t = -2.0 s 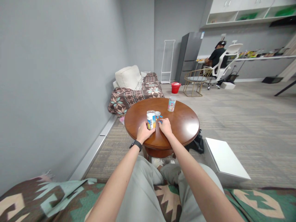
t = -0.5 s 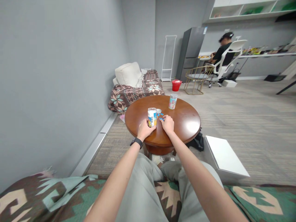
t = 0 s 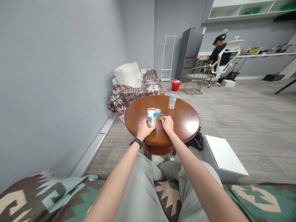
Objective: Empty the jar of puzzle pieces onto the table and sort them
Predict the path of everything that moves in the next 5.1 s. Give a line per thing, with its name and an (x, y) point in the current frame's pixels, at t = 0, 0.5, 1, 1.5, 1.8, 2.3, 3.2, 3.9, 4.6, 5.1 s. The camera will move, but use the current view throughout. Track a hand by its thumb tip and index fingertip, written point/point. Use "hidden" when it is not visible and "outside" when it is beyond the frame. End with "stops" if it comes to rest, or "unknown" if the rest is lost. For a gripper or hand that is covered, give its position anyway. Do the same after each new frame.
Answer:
blue puzzle pieces: (161, 118) (157, 107) hidden hidden hidden hidden hidden hidden hidden hidden
right hand: (161, 118)/(160, 119) (159, 106)/(155, 106) (160, 107)/(155, 104) (154, 119)/(155, 118) (156, 121)/(155, 119) (152, 104)/(150, 106) (159, 119)/(158, 119) (163, 121)/(162, 120) (165, 126)/(163, 127) (167, 127)/(165, 128)

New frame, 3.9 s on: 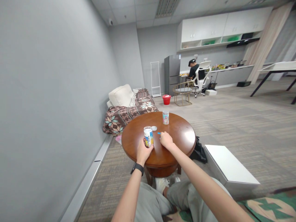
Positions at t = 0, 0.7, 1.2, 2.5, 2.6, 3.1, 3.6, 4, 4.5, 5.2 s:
white lid of the blue jar: (154, 128) (154, 128) (154, 128) (154, 128) (154, 128) (154, 129) (154, 130) (159, 124) (151, 132) (151, 134)
small blue puzzle piece: (159, 133) (159, 133) (159, 133) (159, 135) (160, 135) (153, 124) hidden hidden hidden hidden
left hand: (152, 145)/(147, 139) (152, 145)/(147, 139) (152, 145)/(147, 139) (152, 146)/(148, 139) (152, 146)/(148, 139) (152, 146)/(148, 139) (154, 147)/(150, 141) (157, 147)/(153, 142) stops
right hand: (161, 138)/(160, 137) (164, 143)/(163, 144) (166, 144)/(164, 146) (160, 136)/(160, 136) (160, 136)/(159, 135) (158, 125)/(152, 125) (155, 133)/(155, 131) (157, 123)/(156, 121) (150, 131)/(153, 132) (152, 135)/(148, 134)

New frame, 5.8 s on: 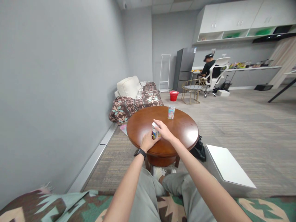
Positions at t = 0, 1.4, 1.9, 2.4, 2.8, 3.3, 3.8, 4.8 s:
blue-label puzzle jar: (155, 131) (154, 130) (150, 121) (150, 115) stops
white lid of the blue jar: (155, 125) (154, 124) (149, 116) (150, 110) stops
clear puzzle jar: (171, 113) (171, 113) (171, 113) (171, 113) (170, 111) (165, 117) (162, 129) (163, 128)
white lid of the clear jar: (172, 107) (172, 107) (172, 107) (172, 107) (171, 105) (166, 111) (162, 123) (162, 120)
pink and blue picture sheet: (171, 113) (171, 113) (171, 113) (171, 113) (170, 111) (165, 118) (162, 130) (163, 129)
left hand: (160, 137)/(155, 134) (158, 137)/(154, 130) (153, 128)/(149, 124) (158, 129)/(154, 129) (173, 116)/(166, 111) (168, 121)/(165, 118) (166, 137)/(161, 130) (167, 138)/(163, 129)
right hand: (153, 126)/(152, 120) (165, 127)/(163, 131) (162, 131)/(163, 132) (161, 130)/(161, 131) (161, 129)/(161, 130) (167, 130)/(164, 133) (168, 119)/(166, 123) (160, 128)/(160, 124)

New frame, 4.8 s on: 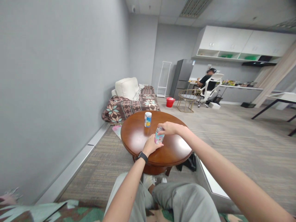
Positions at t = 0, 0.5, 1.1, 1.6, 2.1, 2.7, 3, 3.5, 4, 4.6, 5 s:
clear puzzle jar: (160, 135) (159, 135) (154, 139) (154, 137) (153, 134) (149, 130) (152, 131) (157, 131) (152, 131) (154, 131) (157, 131)
white lid of the clear jar: (161, 126) (161, 127) (157, 128) (157, 125) (169, 127) (155, 131) (160, 131) (170, 130) stops
pink and blue picture sheet: (160, 136) (159, 136) (154, 139) (154, 137) (153, 134) (149, 130) (152, 131) (157, 132) (152, 131) (154, 131) (157, 131)
left hand: (163, 145)/(160, 136) (162, 144)/(159, 137) (156, 145)/(158, 144) (156, 144)/(158, 143) (160, 140)/(156, 138) (152, 133)/(151, 131) unknown
right hand: (158, 134)/(158, 130) (156, 131)/(159, 128) (154, 129)/(155, 128) (155, 128)/(152, 127) (167, 128)/(167, 125) (159, 139)/(155, 132) (159, 134)/(158, 133) (166, 133)/(161, 132) (162, 134)/(157, 136) (163, 136)/(158, 137) (165, 135)/(160, 137)

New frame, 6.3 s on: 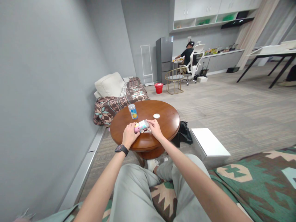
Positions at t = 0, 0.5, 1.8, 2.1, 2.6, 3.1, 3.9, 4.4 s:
clear puzzle jar: (141, 126) (140, 127) (137, 128) (134, 128) (126, 123) stops
pink and blue picture sheet: (142, 126) (142, 126) (145, 125) (147, 123) (147, 125) (147, 125) (144, 131) (136, 135)
left hand: (138, 132)/(137, 125) (138, 132)/(136, 126) (137, 132)/(133, 126) (136, 131)/(131, 125) (130, 127)/(125, 126) unknown
right hand: (149, 123)/(146, 122) (151, 125)/(145, 123) (152, 121)/(152, 124) (154, 121)/(155, 122) (153, 122)/(154, 122) (151, 123)/(152, 122) (148, 125)/(149, 125) (142, 133)/(145, 134)

